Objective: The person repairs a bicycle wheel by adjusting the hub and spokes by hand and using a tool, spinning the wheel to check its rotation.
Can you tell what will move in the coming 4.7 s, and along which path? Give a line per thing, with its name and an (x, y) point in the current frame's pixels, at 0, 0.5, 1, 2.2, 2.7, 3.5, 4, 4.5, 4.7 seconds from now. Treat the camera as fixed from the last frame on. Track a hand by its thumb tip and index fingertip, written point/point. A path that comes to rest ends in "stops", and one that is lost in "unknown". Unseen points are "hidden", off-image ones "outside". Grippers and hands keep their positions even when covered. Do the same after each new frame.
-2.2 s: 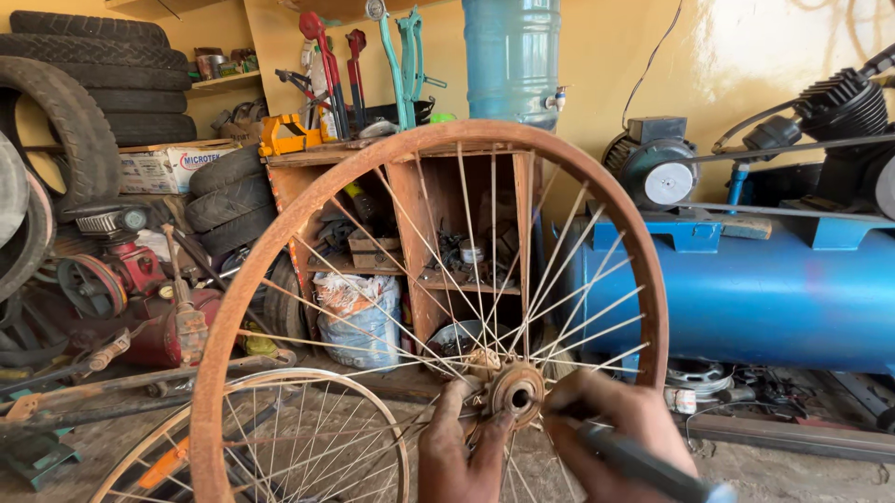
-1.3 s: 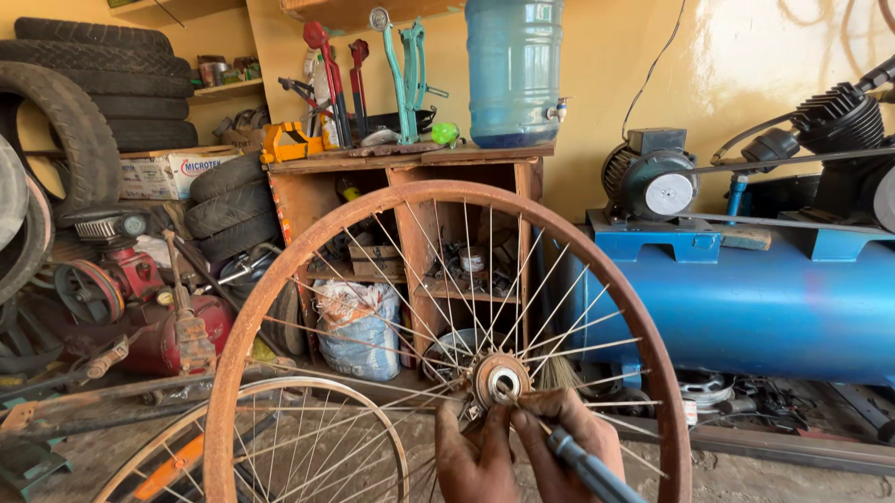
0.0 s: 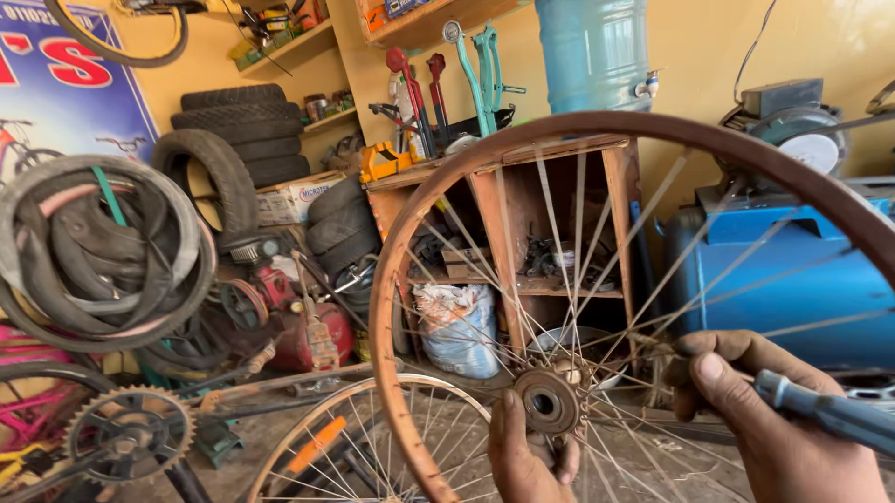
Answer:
rusty spoked bicycle wheel: (587, 370) (556, 371) (551, 372) (610, 367) (702, 345) (643, 353) (585, 353) (554, 332) (560, 333)
blue-handled screwdriver: (797, 400) (740, 460) (716, 457) hidden hidden (693, 428) (644, 426) (722, 377) (696, 406)
left hand: (503, 394)/(538, 386) (465, 412)/(515, 406) (464, 413)/(519, 401) (493, 409)/(537, 360) (526, 386)/(568, 382) (606, 422)/(555, 375) (546, 402)/(558, 395) (561, 390)/(549, 374) (573, 388)/(550, 377)
right hand: (703, 361)/(691, 354) (624, 425)/(644, 414) (610, 421)/(631, 411) (663, 400)/(658, 405) (684, 381)/(684, 389) (668, 403)/(710, 352) (648, 414)/(630, 352) (717, 428)/(686, 373) (712, 430)/(693, 388)

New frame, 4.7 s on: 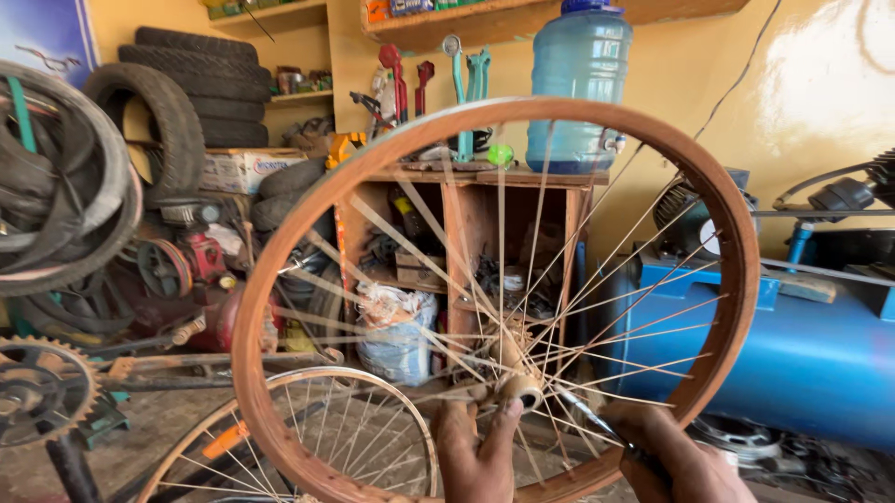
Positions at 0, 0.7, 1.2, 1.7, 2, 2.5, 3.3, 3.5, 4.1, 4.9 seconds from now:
rusty spoked bicycle wheel: (509, 349) (532, 364) (537, 366) (528, 374) (533, 373) (534, 360) (551, 344) (556, 343) (592, 332) (610, 332)
blue-handled screwdriver: (615, 433) (712, 369) (704, 397) (634, 438) (601, 457) (553, 436) (555, 414) (566, 410) (579, 401) (578, 397)
left hand: (513, 403)/(492, 389) (511, 396)/(502, 393) (532, 393)/(521, 396) (529, 401)/(517, 402) (521, 401)/(515, 404) (505, 406)/(503, 391) (510, 407)/(493, 348) (514, 442)/(506, 393) (518, 402)/(499, 332) (589, 310)/(603, 236)
right hand: (626, 456)/(615, 416) (623, 450)/(611, 425) (606, 468)/(615, 441) (620, 440)/(612, 435) (603, 469)/(596, 459) (559, 447)/(555, 439) (559, 419)/(556, 415) (569, 417)/(569, 410) (580, 405)/(575, 402) (577, 412)/(576, 403)

